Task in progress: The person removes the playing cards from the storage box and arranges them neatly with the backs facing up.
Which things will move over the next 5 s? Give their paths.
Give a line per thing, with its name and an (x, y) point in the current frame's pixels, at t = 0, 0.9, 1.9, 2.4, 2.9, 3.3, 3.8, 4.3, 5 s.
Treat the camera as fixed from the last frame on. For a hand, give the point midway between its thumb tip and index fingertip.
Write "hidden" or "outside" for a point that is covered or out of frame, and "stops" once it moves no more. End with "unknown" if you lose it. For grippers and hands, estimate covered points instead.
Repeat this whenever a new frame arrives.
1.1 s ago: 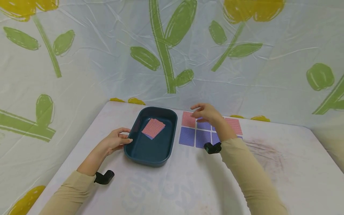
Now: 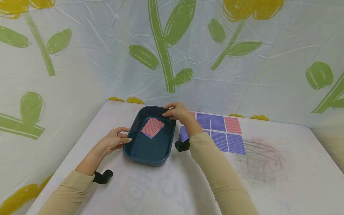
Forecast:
red-backed playing card: (153, 127) (151, 127) (151, 127) (151, 123) (151, 122) (151, 122) (156, 124) (163, 127) (174, 136)
right hand: (169, 112) (161, 119) (160, 126) (160, 120) (160, 118) (161, 116) (166, 117) (174, 120) (185, 129)

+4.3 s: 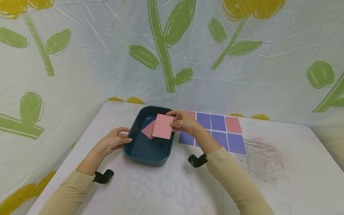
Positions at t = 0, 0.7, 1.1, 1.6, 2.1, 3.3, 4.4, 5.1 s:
red-backed playing card: (163, 127) (173, 136) (179, 142) (184, 149) (184, 155) (184, 157) (181, 160) (181, 160)
right hand: (174, 120) (185, 129) (191, 134) (195, 142) (194, 148) (192, 148) (173, 119) (162, 115)

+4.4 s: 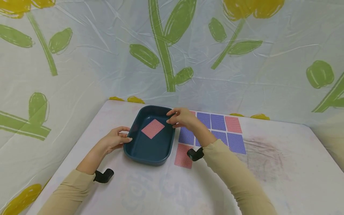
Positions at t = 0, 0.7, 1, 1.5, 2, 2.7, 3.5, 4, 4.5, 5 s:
red-backed playing card: (153, 129) (153, 129) (153, 129) (151, 128) (150, 130) (148, 131) (148, 130) (150, 130) (155, 131) (162, 132)
right hand: (173, 119) (162, 114) (161, 116) (161, 125) (161, 128) (159, 125) (158, 122) (160, 120) (165, 121) (172, 122)

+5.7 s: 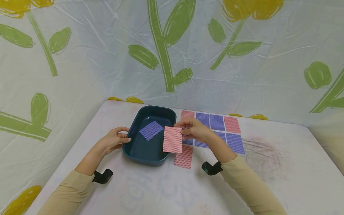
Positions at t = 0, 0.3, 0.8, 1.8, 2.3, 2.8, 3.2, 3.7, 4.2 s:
red-backed playing card: (173, 140) (179, 140) (189, 147) (203, 159) stops
right hand: (183, 129) (189, 130) (199, 137) (211, 151) (209, 152) (208, 153) (207, 141) (197, 128) (181, 118)

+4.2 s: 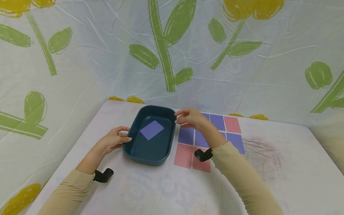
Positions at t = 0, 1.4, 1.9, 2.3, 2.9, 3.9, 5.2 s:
blue-backed playing card: (152, 130) (151, 130) (151, 130) (150, 128) (151, 125) (150, 124) (150, 122)
right hand: (181, 118) (161, 124) (162, 128) (162, 128) (163, 123) (161, 119) (162, 115)

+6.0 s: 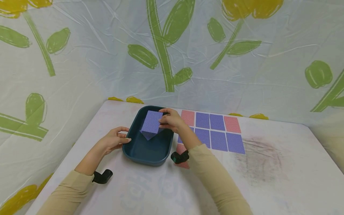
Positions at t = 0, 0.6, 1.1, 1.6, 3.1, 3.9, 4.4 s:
blue-backed playing card: (152, 122) (157, 122) (160, 124) (165, 127) (193, 142) (214, 155) (219, 161)
right hand: (164, 116) (170, 116) (173, 118) (178, 120) (205, 135) (224, 147) (230, 152)

